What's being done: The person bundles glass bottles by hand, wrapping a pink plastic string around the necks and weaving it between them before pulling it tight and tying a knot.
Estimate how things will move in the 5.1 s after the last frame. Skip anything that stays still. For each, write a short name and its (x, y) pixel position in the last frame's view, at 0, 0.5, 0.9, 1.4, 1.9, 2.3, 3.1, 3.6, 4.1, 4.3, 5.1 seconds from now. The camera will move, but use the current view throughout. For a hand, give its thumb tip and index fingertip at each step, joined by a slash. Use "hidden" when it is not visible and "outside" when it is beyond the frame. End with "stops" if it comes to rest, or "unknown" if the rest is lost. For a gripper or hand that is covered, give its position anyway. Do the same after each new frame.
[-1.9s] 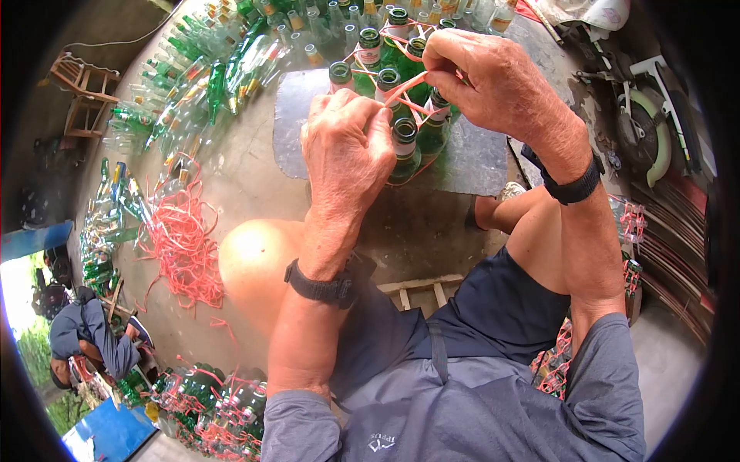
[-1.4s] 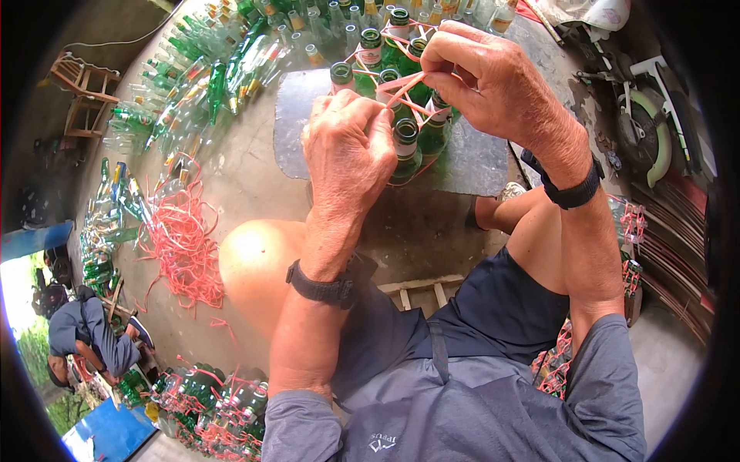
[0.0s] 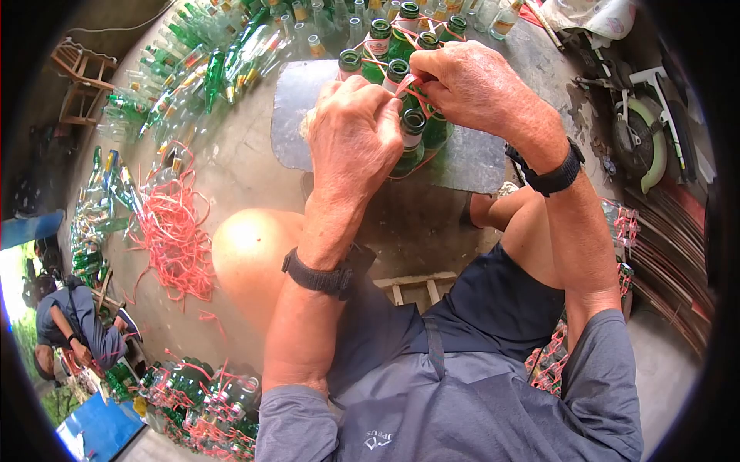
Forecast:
right hand: (426, 82)/(427, 79) (425, 83)/(424, 81) (422, 83)/(432, 80) (432, 93)/(441, 94) (437, 87)/(440, 95) (433, 79)/(429, 75) (427, 107)/(426, 111) (431, 107)/(409, 103) (431, 103)/(413, 106) stops

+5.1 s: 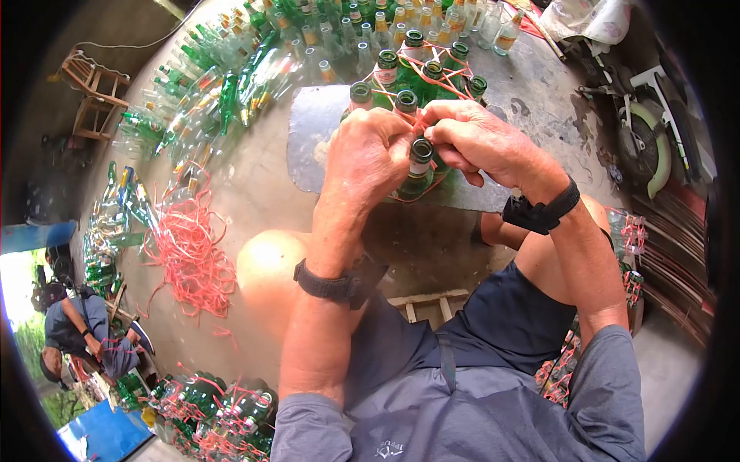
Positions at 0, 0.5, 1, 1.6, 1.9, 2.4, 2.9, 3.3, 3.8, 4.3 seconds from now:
pink plastic string: (419, 122) (417, 122) (421, 118) (422, 114) (421, 117) (421, 126) (421, 141) (417, 113) (414, 123) (408, 107)
right hand: (434, 132)/(421, 139) (430, 130)/(416, 135) (424, 121)/(418, 132) (424, 110)/(434, 116) (423, 103)/(440, 108) (433, 134)/(456, 142) (422, 143)/(435, 161) (421, 95)/(444, 116) (418, 113)/(435, 132) (418, 93)/(414, 113)

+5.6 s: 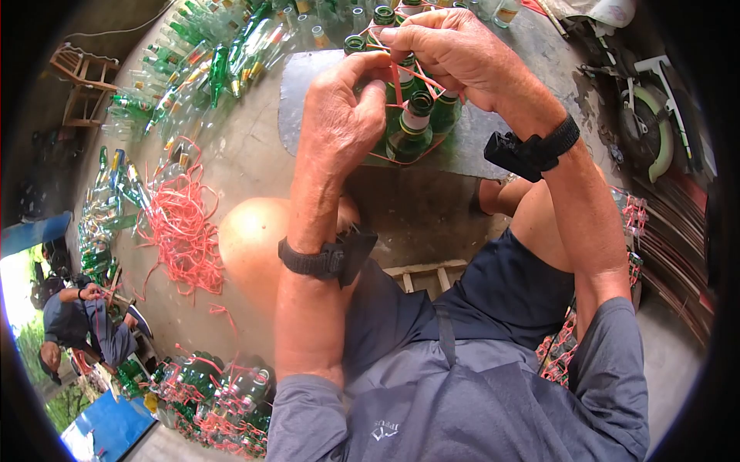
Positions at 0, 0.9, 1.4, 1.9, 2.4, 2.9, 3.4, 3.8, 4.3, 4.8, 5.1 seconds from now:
left hand: (379, 78)/(390, 57) (363, 81)/(369, 51) (342, 97)/(353, 70) (349, 101)/(356, 68) (347, 99)/(355, 65) (358, 86)/(367, 64) (395, 75)/(391, 73) stops
right hand: (388, 44)/(395, 59) (387, 28)/(399, 55) (376, 34)/(387, 53) (380, 37)/(392, 57) (375, 35)/(393, 57) (373, 35)/(389, 56) (374, 36)/(390, 57) (382, 32)/(394, 57) (418, 50)/(424, 57) (422, 51)/(429, 50) (420, 48)/(425, 45)

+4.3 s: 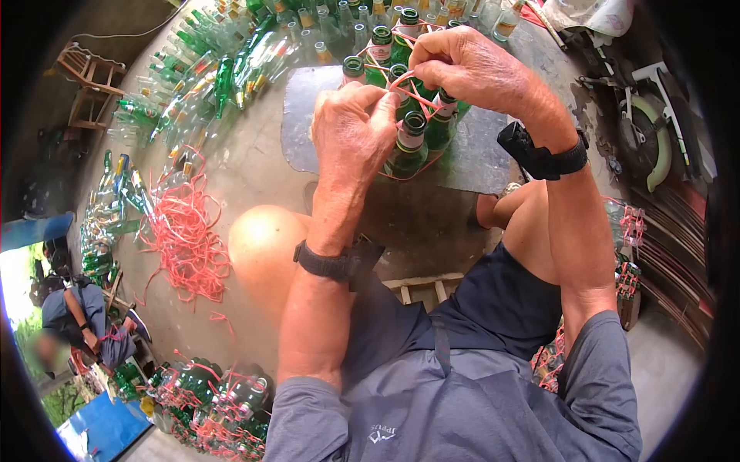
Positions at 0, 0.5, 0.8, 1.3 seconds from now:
left hand: (390, 95)/(386, 96) (391, 95)/(390, 95) (394, 97)/(391, 96) (400, 107)/(394, 107)

